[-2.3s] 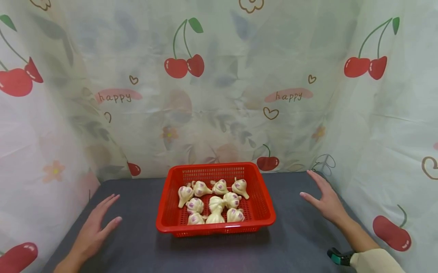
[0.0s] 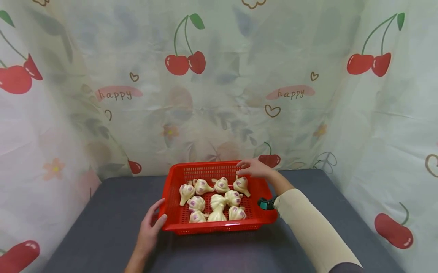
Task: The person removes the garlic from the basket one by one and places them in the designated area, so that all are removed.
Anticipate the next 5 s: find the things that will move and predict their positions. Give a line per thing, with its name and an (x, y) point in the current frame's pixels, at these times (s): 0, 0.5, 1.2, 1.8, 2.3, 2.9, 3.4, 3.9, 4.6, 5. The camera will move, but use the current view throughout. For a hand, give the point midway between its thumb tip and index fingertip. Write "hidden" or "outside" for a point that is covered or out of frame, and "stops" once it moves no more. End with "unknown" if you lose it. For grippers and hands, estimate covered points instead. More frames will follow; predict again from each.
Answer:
white garlic bulb: (241, 185) (241, 185) (238, 189) (238, 184) (243, 178) (259, 167) (271, 165) (279, 171) (278, 180) (276, 178)
right hand: (236, 169) (231, 179) (235, 187) (236, 181) (241, 175) (256, 164) (270, 161) (278, 168) (278, 176) (276, 176)

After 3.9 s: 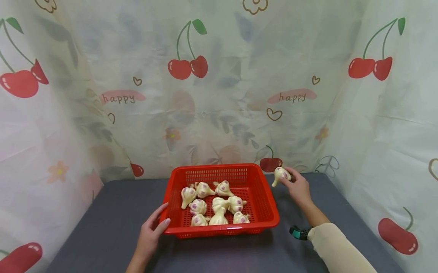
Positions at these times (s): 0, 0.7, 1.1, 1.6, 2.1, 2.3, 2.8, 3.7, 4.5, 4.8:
right hand: (280, 171) (280, 179) (278, 179) (281, 180) (286, 169) (282, 163) (265, 150) (233, 161) (215, 181) (220, 189)

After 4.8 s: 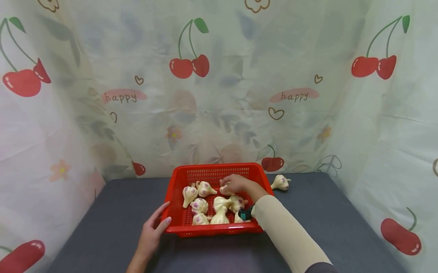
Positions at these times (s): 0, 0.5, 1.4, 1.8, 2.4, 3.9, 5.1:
white garlic bulb: (226, 189) (232, 189) (240, 178) (244, 174) (266, 169) (302, 188) (300, 185)
right hand: (221, 188) (230, 188) (237, 175) (241, 171) (264, 167) (302, 185) (306, 182)

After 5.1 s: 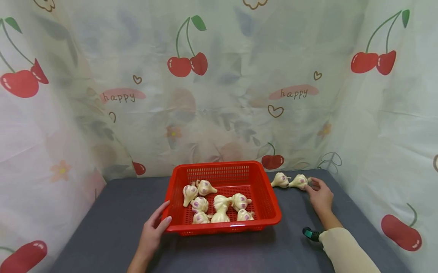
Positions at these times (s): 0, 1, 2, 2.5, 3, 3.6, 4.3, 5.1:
white garlic bulb: (240, 202) (240, 202) (240, 202) (240, 202) (239, 202) (237, 197) (241, 184) (259, 167)
right hand: (306, 180) (282, 158) (238, 170) (234, 188) (233, 198) (235, 192) (240, 180) (258, 163)

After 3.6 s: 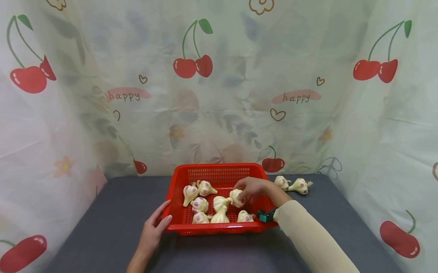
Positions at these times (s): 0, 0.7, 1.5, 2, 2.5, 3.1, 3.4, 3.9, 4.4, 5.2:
white garlic bulb: (237, 198) (242, 185) (260, 169) (275, 172) (281, 184) (282, 193) stops
right hand: (235, 193) (240, 182) (259, 165) (276, 167) (281, 179) (281, 187) (280, 189) (285, 184) (282, 170) (247, 168)

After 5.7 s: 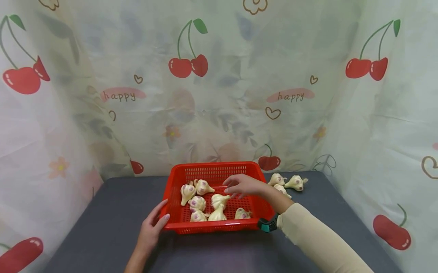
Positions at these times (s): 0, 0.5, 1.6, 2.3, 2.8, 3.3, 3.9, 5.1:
white garlic bulb: (219, 201) (219, 201) (223, 203) (229, 193) (235, 187) (244, 179) (263, 172) (301, 187)
right hand: (224, 187) (219, 192) (219, 198) (225, 190) (232, 183) (241, 174) (260, 166) (297, 178)

